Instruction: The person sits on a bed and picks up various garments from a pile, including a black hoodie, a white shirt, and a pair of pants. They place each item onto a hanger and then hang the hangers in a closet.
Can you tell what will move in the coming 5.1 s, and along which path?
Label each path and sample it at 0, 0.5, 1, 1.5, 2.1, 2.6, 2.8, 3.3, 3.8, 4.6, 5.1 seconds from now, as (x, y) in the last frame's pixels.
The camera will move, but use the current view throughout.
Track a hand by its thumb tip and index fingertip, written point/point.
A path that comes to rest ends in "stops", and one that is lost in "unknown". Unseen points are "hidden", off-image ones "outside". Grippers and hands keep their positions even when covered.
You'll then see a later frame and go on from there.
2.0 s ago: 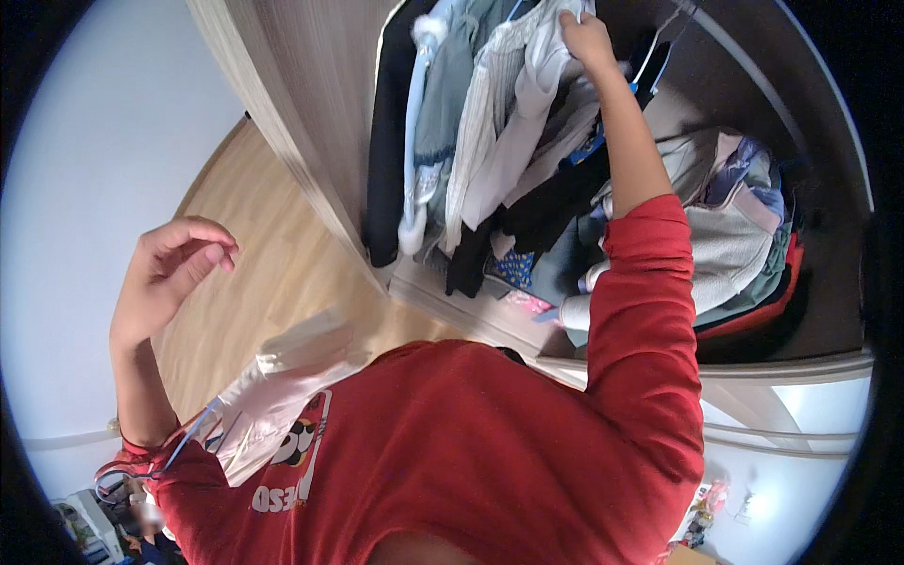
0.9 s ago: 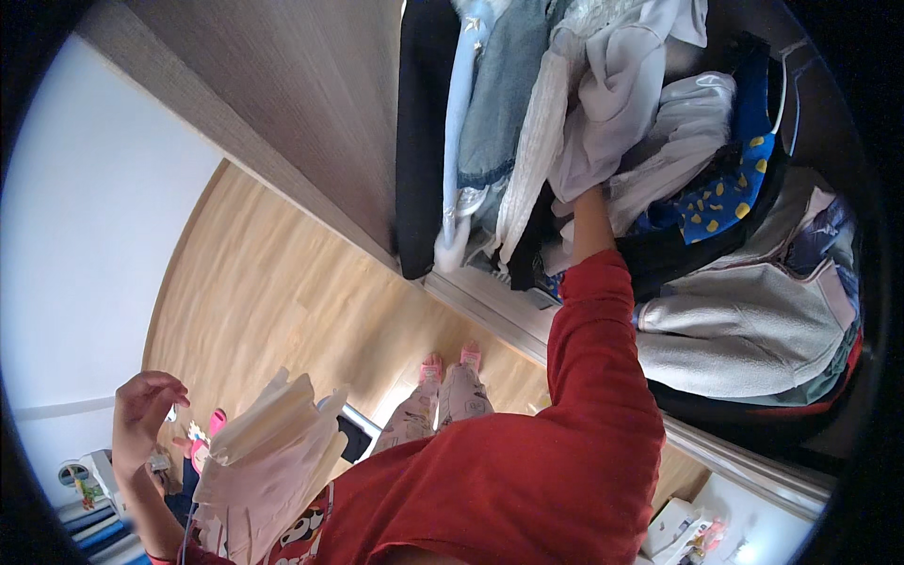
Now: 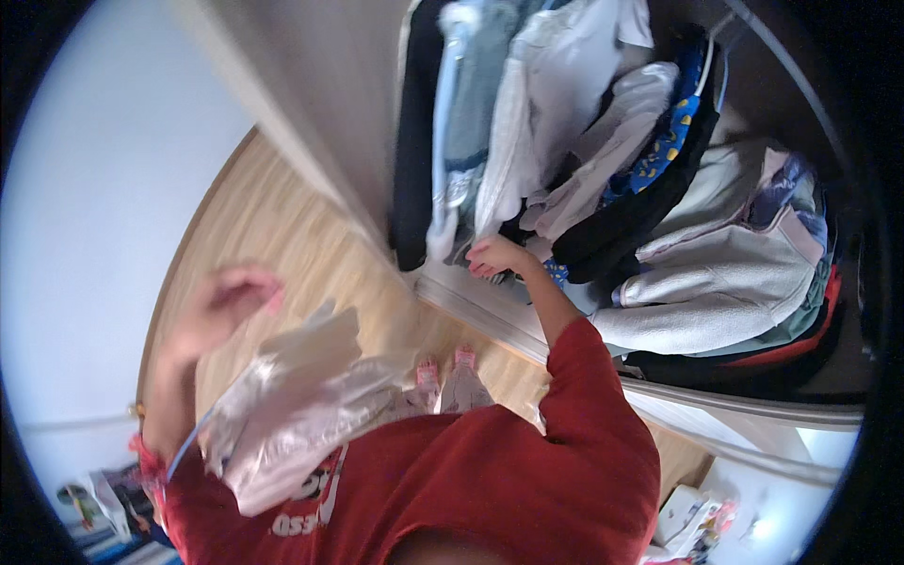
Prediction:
cream blouse on blue hanger: (290, 417) (162, 446) (478, 518) (630, 561) (588, 504) (543, 514) (527, 534) (458, 545) (371, 485) (374, 418) (401, 413)
white and blue dress on pink hanger: hidden hidden (504, 509) (577, 487) (665, 444) (647, 463) (652, 460) (712, 447) (728, 380) (725, 316) (723, 260)
left hand: (270, 287)/(281, 275) (507, 247)/(515, 242) (577, 394)/(577, 387) (703, 483)/(721, 464) (683, 475)/(696, 457) (591, 452)/(611, 435) (498, 466)/(527, 442) (352, 505)/(359, 484) (258, 424)/(254, 398) (218, 339)/(232, 322) (216, 365)/(224, 346)
right hand: (480, 249)/(480, 246) (307, 457)/(303, 432) (527, 464)/(517, 461) (706, 509)/(690, 509) (629, 521)/(628, 508) (676, 520)/(671, 518) (725, 542)/(730, 529) unknown

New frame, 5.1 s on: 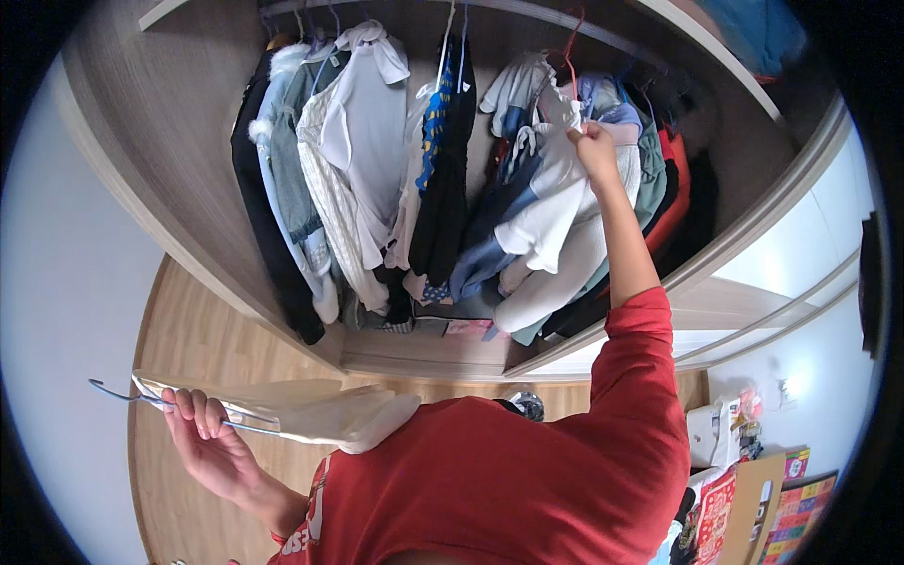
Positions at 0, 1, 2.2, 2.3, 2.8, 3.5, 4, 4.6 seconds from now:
cream blouse on blue hanger: (304, 410) (296, 394) (451, 379) (454, 380) (442, 365) (352, 296) (293, 197) (385, 167)
white and blue dress on pink hanger: (530, 191) (450, 194) stops
pale lavender collared shirt: (367, 134) (367, 134) (367, 134) (367, 134) (361, 130) (447, 90) (390, 83) (390, 83)
white knit cardigan: (329, 191) (329, 191) (329, 191) (329, 191) (330, 203) (417, 155) (365, 127) (365, 127)
left hand: (170, 409)/(171, 391) (310, 381)/(282, 328) (336, 221)/(346, 209) (339, 214)/(349, 200) (350, 106)/(325, 85) (467, 98)/(452, 100) (394, 173)/(397, 173) (386, 123)/(379, 121)
right hand: (568, 127)/(571, 134) (459, 209)/(450, 193) (629, 400)/(632, 402) (625, 401)/(631, 404) (607, 406)/(608, 404) (491, 371)/(488, 358) (423, 177)/(420, 168) (395, 79)/(400, 81)

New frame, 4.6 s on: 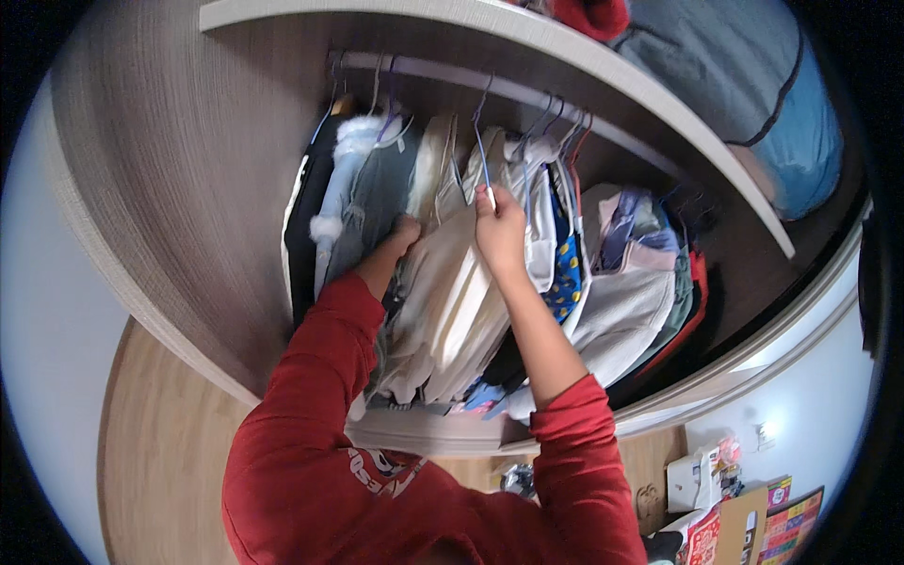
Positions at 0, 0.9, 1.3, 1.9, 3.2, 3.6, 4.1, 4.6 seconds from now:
cream blouse on blue hanger: (441, 275) (456, 295) (434, 281) (394, 283) (381, 308) stops
pale lavender collared shirt: (537, 212) (537, 212) (537, 212) (537, 212) (537, 212) (537, 212) (494, 268) (432, 279)
white knit cardigan: (494, 290) (494, 290) (494, 290) (494, 290) (478, 285) (420, 253) (410, 260) (410, 260)
left hand: (419, 207)/(409, 202) (454, 331)/(445, 320) (440, 328)/(430, 316) (410, 375)/(406, 361) (369, 437)/(367, 429) (367, 450)/(368, 440) (359, 457)/(358, 446) (355, 462)/(353, 451)
right hand: (482, 189)/(482, 190) (477, 202)/(480, 209) (453, 200)/(454, 206) (382, 191)/(381, 195) (499, 249)/(520, 221) (426, 216)/(449, 194) (536, 221)/(552, 204) (401, 202)/(415, 180)

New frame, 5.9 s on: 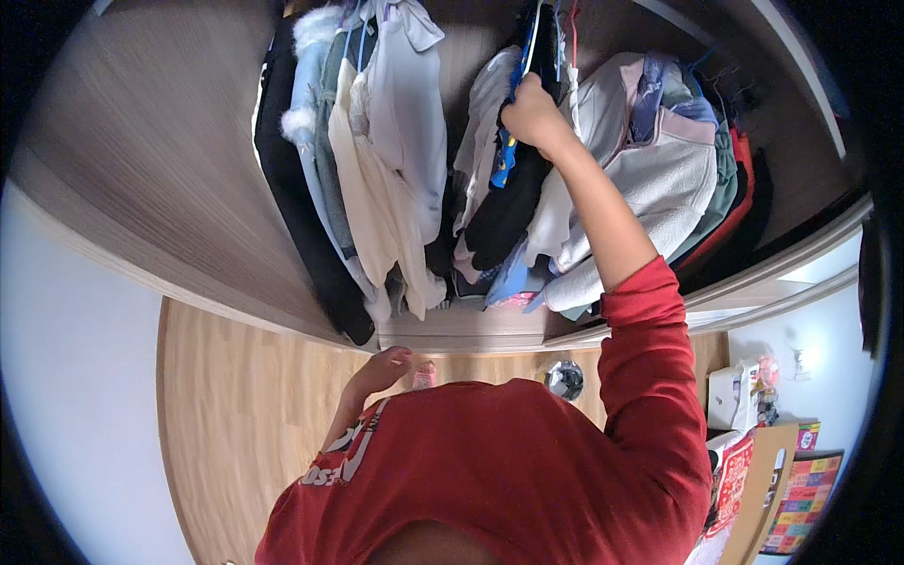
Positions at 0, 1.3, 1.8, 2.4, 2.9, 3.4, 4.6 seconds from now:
white and blue dress on pink hanger: (551, 212) (489, 195) (455, 179) (407, 150) (352, 139) (325, 158) (328, 166)
blue garment with yellow dots: (508, 141) (410, 129) (410, 129) (410, 129) hidden hidden hidden
black garment: (511, 205) (418, 187) stops
left hand: (409, 363)/(408, 351) (452, 284)/(455, 275) (461, 265)/(462, 255) (511, 248)/(509, 240) (434, 199)/(439, 189) (455, 270)/(456, 253) (431, 298)/(434, 286)
right hand: (504, 104)/(518, 95) (423, 84)/(435, 77) (427, 116)/(437, 101) (582, 413)/(577, 420) (513, 476)/(508, 476) (521, 448)/(517, 448) (505, 455)/(501, 453)

